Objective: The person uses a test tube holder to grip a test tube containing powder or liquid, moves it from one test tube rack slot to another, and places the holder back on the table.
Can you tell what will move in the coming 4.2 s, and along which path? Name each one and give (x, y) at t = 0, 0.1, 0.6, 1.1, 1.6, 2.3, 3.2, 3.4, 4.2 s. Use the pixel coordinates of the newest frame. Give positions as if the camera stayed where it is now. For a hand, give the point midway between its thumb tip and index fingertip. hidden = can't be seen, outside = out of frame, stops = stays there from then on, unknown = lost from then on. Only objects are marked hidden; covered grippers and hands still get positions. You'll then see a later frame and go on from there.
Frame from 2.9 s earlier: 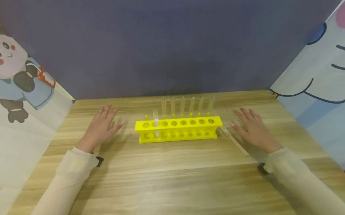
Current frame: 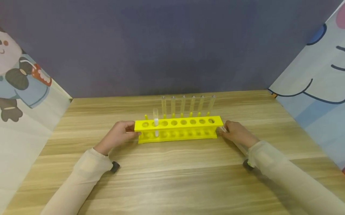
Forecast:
wooden test tube holder: (233, 138) (233, 138) (233, 136) (237, 132) (240, 127) (246, 120) (240, 120) (238, 120) (221, 119)
right hand: (226, 134) (226, 133) (226, 132) (231, 130) (237, 125) (240, 118) (234, 119) (231, 119) (215, 118)

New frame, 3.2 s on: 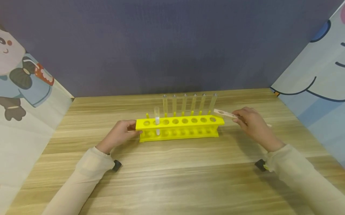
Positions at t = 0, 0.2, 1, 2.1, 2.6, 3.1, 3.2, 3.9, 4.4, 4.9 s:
wooden test tube holder: (241, 118) (240, 119) (222, 117) (202, 113) (195, 108) (188, 105) (187, 105) (181, 106) stops
right hand: (236, 118) (233, 118) (216, 117) (196, 113) (188, 108) (181, 106) (181, 107) (174, 108) stops

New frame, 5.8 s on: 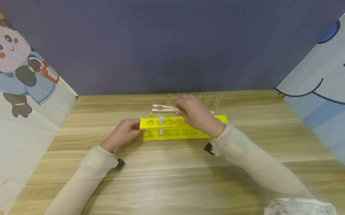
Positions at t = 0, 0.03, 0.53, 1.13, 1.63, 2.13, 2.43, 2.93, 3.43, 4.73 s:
wooden test tube holder: (183, 110) (183, 110) (183, 112) (182, 114) (183, 116) (182, 118) stops
right hand: (176, 111) (176, 111) (176, 113) (176, 116) (176, 118) (176, 120) stops

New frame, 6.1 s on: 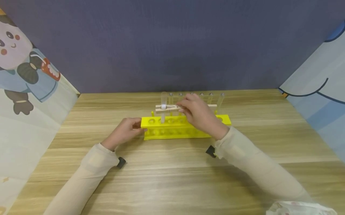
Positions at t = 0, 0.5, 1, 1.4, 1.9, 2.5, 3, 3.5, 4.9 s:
wooden test tube holder: (186, 107) (188, 104) (192, 101) (195, 101) (197, 102) (196, 105) (195, 106) (194, 108) (194, 114)
test tube with white contents: (163, 108) (165, 105) (168, 102) (172, 102) (174, 103) (173, 105) (173, 107) (172, 109) (172, 114)
right hand: (179, 107) (180, 105) (184, 102) (187, 101) (189, 102) (188, 105) (188, 107) (187, 109) (187, 114)

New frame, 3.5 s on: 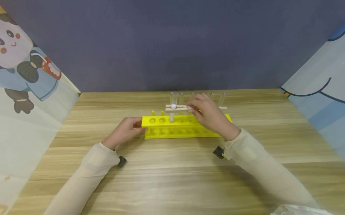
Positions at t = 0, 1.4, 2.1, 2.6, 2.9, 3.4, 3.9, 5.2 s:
wooden test tube holder: (196, 107) (195, 114) (195, 116) (195, 117) stops
test tube with white contents: (174, 109) (174, 114) (173, 117) stops
right hand: (189, 108) (188, 114) (188, 116) (187, 118) stops

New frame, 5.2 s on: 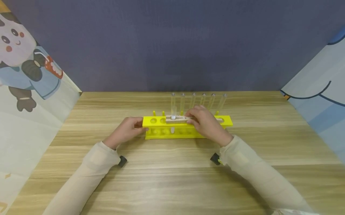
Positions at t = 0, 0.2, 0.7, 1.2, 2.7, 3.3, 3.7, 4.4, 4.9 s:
wooden test tube holder: (194, 119) (194, 119) (195, 116) (195, 115) (196, 110) (196, 108) (199, 107) (202, 108) (212, 109)
right hand: (187, 120) (187, 119) (188, 117) (189, 115) (189, 110) (190, 109) (192, 108) (196, 108) (205, 109)

